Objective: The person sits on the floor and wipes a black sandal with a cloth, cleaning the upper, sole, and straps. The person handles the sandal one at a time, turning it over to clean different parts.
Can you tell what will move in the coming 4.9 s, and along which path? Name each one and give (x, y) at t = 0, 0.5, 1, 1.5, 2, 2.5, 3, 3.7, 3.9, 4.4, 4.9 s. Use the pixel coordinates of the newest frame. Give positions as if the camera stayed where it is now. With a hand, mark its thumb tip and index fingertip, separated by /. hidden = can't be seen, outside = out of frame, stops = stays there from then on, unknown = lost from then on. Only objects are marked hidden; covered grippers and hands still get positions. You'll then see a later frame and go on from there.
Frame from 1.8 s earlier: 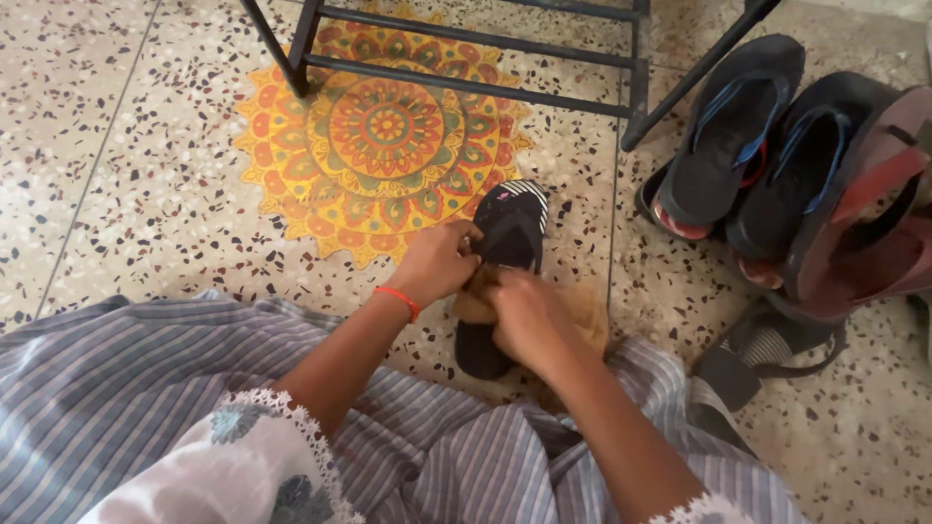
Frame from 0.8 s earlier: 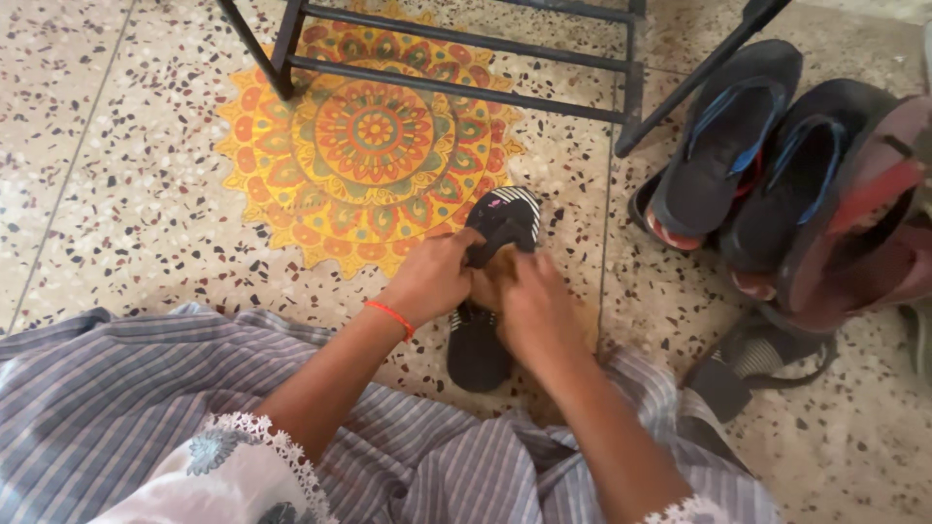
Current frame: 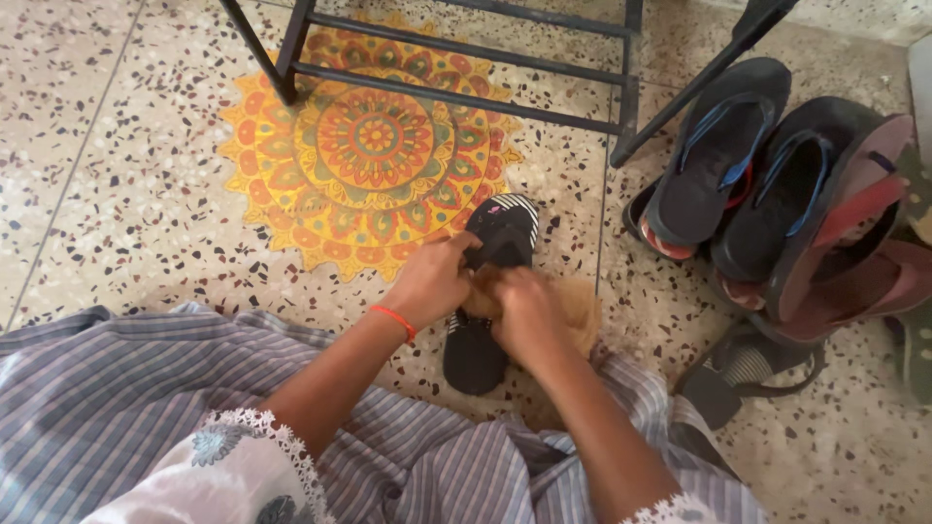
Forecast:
black flip-flop with white stripes: (488, 291) (491, 289) (490, 292) (499, 286) (495, 291) (494, 291) (490, 293) (494, 295) (496, 297) (483, 326) (473, 311)
tan cleaning cloth: (542, 306) (528, 310) (538, 356) (499, 246) (572, 250) (556, 257) (547, 266) (546, 259) (551, 299) (521, 334) (484, 304)
left hand: (461, 273)/(474, 244) (459, 271)/(471, 245) (464, 272)/(474, 240) (503, 309)/(508, 285) (496, 302)/(512, 271) (476, 277)/(497, 242) (481, 268)/(494, 243) (483, 272)/(493, 245) (484, 264)/(494, 243) (484, 300)/(487, 239) (487, 279)/(464, 240)
right hand: (506, 318)/(486, 289) (503, 318)/(490, 299) (523, 356)/(499, 338) (520, 244)/(500, 233) (563, 217)/(566, 205) (554, 235)/(548, 215) (524, 239)/(533, 213) (543, 237)/(549, 216) (548, 270)/(552, 252) (554, 309)/(551, 288) (501, 277)/(502, 258)

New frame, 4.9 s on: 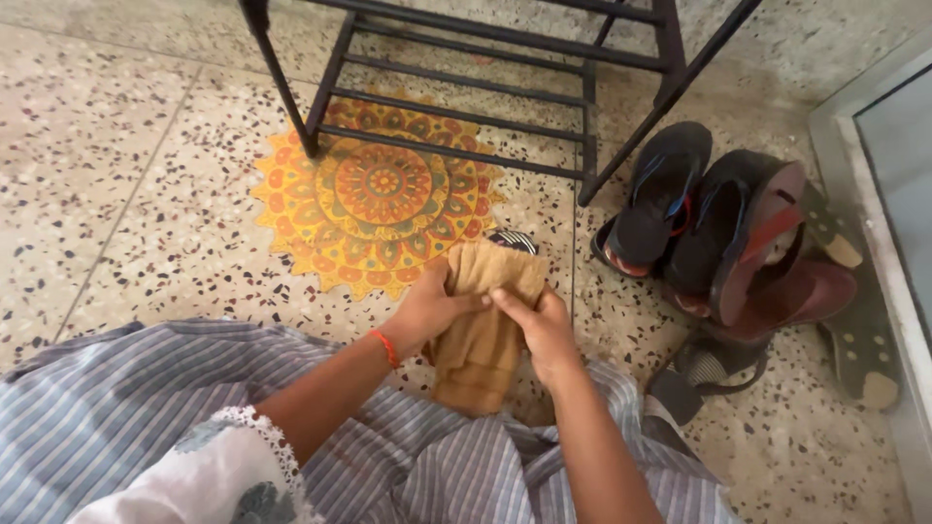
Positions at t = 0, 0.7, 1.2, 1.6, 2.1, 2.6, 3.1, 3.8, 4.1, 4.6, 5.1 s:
black flip-flop with white stripes: (495, 298) (495, 298) (495, 298) (478, 308) (489, 288) (467, 290) stops
tan cleaning cloth: (485, 320) (509, 300) (499, 291) (502, 296) (525, 318) (488, 312) (501, 295) (484, 342) (526, 320) (502, 324) (521, 330)
left hand: (488, 298)/(467, 266) (481, 287)/(481, 281) (464, 277)/(473, 266) (478, 296)/(482, 284) (479, 283)/(483, 282) (451, 275)/(458, 286) (449, 292)/(445, 285) (446, 297)/(450, 288) (444, 294)/(452, 287) (442, 291)/(452, 287) (438, 287)/(451, 283)
right hand: (500, 296)/(500, 281) (514, 302)/(519, 277) (498, 330)/(507, 290) (501, 323)/(504, 298) (502, 330)/(494, 303) (493, 318)/(484, 284) (516, 324)/(503, 305) (487, 353)/(480, 341) (509, 336)/(490, 322) (518, 337)/(504, 323) (483, 340)/(477, 332)

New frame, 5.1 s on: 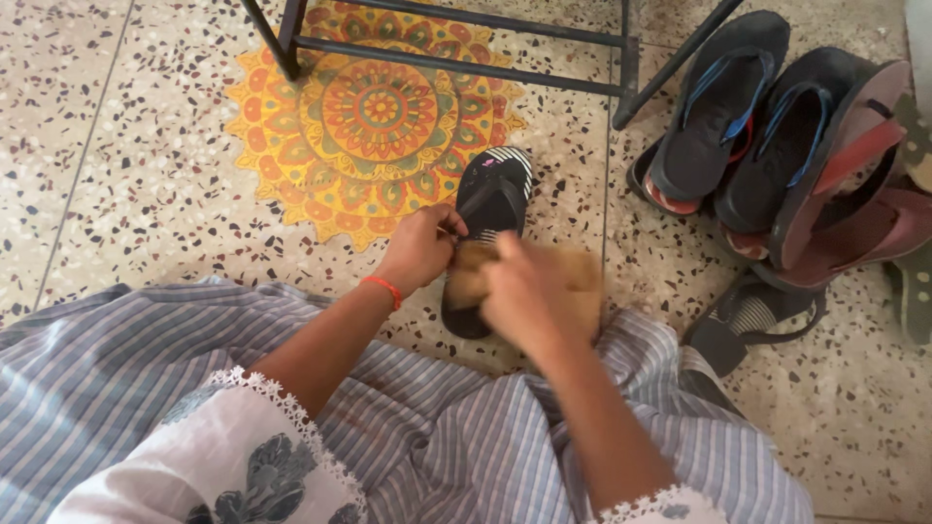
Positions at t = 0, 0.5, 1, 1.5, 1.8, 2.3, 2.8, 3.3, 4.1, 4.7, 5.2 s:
black flip-flop with white stripes: (485, 240) (484, 242) (486, 242) (485, 241) (482, 244) (488, 235) (481, 225) (474, 208) (439, 188) (499, 221) (519, 249)
tan cleaning cloth: (536, 282) (526, 278) (483, 261) (482, 329) (507, 284) (525, 326) (554, 287) (515, 262) (427, 293) (553, 221) (640, 217)
left hand: (445, 237)/(459, 233) (444, 237)/(458, 231) (444, 243)/(456, 237) (442, 239)/(455, 232) (441, 238)/(454, 231) (451, 249)/(456, 242) (466, 254)/(459, 235) (461, 219)/(425, 200) (434, 184)/(435, 191) (489, 223)/(502, 205) (502, 254)/(515, 225)
right hand: (496, 294)/(488, 285) (509, 294)/(493, 283) (494, 303)/(478, 265) (497, 334)/(483, 320) (539, 298)/(517, 289) (490, 329)/(491, 313) (536, 281)/(546, 246) (499, 256)/(500, 218) (432, 317)/(406, 291) (556, 222)/(559, 196) (644, 218)/(660, 196)

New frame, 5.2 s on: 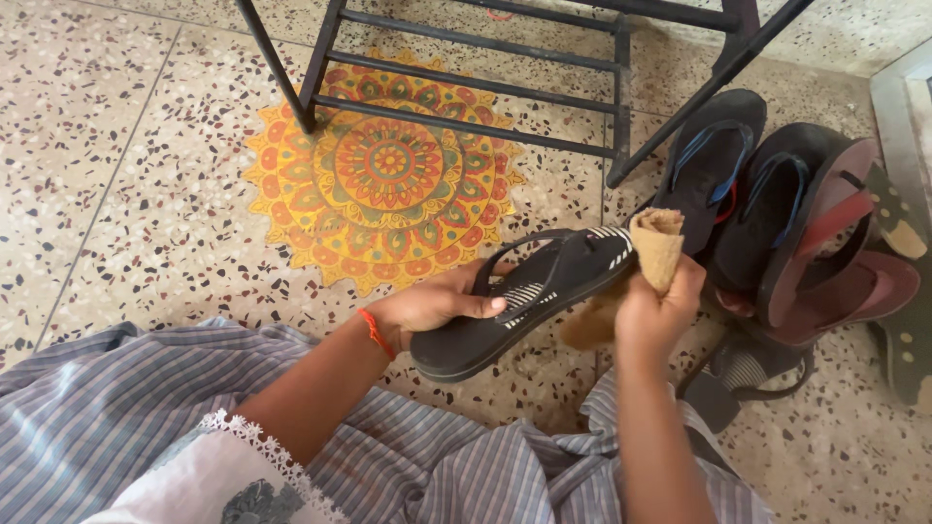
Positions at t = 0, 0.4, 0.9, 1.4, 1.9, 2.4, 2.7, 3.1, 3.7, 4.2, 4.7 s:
black flip-flop with white stripes: (521, 300) (507, 290) (488, 267) (488, 282) (487, 291) (490, 292) (490, 297) (502, 299) (500, 304) stops
tan cleaning cloth: (641, 269) (608, 273) (518, 339) (554, 307) (519, 316) (524, 319) (527, 325) (531, 314) (523, 361) (519, 368) (511, 350)
left hand: (505, 305)/(517, 274) (501, 294)/(510, 260) (489, 281)/(463, 231) (472, 317)/(454, 250) (449, 295)/(458, 282) (451, 302)/(460, 288) (456, 297)/(460, 280) (463, 306)/(466, 285) stops
right hand: (645, 271)/(660, 250) (603, 270)/(617, 251) (523, 300)/(518, 278) (550, 289)/(564, 270) (492, 315)/(484, 282) (501, 312)/(490, 276) (511, 330)/(488, 305) (522, 323)/(506, 288) (507, 364)/(481, 342) (508, 359)/(486, 343) (503, 367)/(489, 347)

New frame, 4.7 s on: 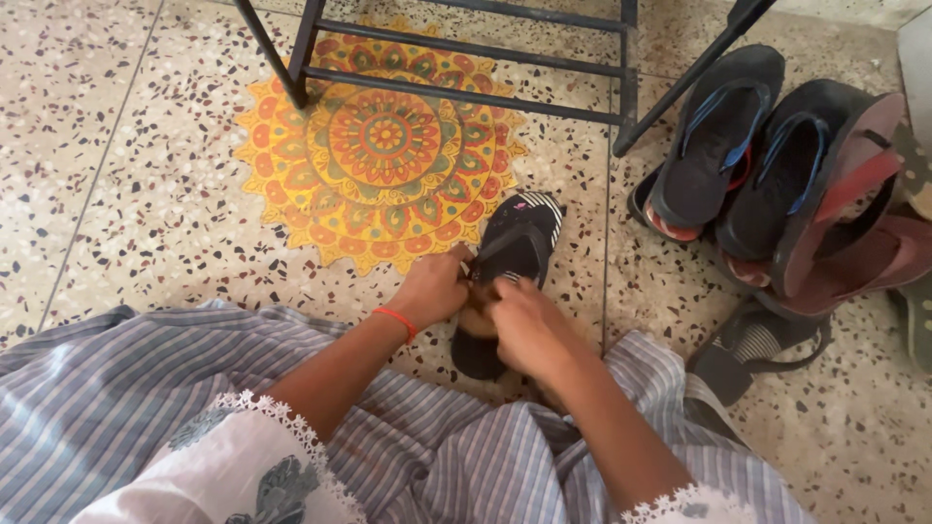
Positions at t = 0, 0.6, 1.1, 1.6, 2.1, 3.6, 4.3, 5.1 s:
tan cleaning cloth: (517, 325) (554, 311) (575, 312) (520, 277) (551, 316) (537, 304) (538, 307) (520, 274)
left hand: (462, 283)/(466, 258) (460, 283)/(471, 259) (463, 285)/(470, 260) (463, 279)/(467, 258) (471, 292)/(474, 263) (485, 305)/(495, 247) stops
right hand: (509, 341)/(495, 322) (509, 300)/(505, 292) (522, 301)/(511, 289) (521, 288)/(514, 275) (535, 285)/(533, 273) (527, 274)/(545, 239) (520, 310)/(502, 289) (531, 290)/(520, 262)

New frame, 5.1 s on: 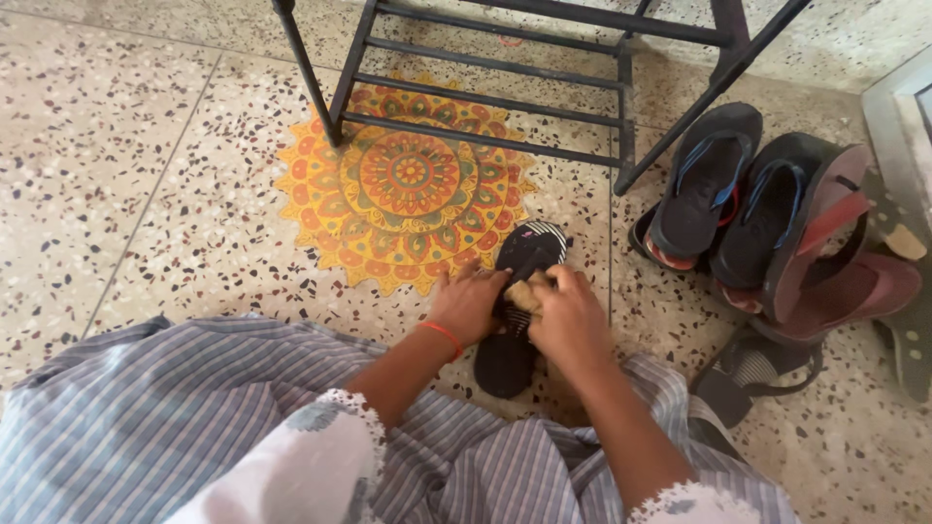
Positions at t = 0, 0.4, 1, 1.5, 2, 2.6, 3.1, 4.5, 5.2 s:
tan cleaning cloth: (534, 300) (562, 315) (549, 267) (563, 259) (586, 329) (560, 334) (569, 338) (572, 348) (557, 381)
left hand: (501, 330)/(506, 271) (503, 335)/(508, 255) (513, 303)/(514, 272) (506, 292)/(508, 271) (497, 305)/(498, 268) (502, 289)/(500, 263) (504, 289)/(507, 257) (493, 282)/(506, 240) (487, 350)/(493, 280)
right hand: (545, 315)/(534, 288) (542, 308)/(533, 290) (549, 257)/(545, 239) (551, 238)/(562, 221) (569, 295)/(575, 283) (537, 298)/(535, 281) (533, 307)/(533, 307) (527, 352)/(523, 341) (510, 373)/(513, 364)

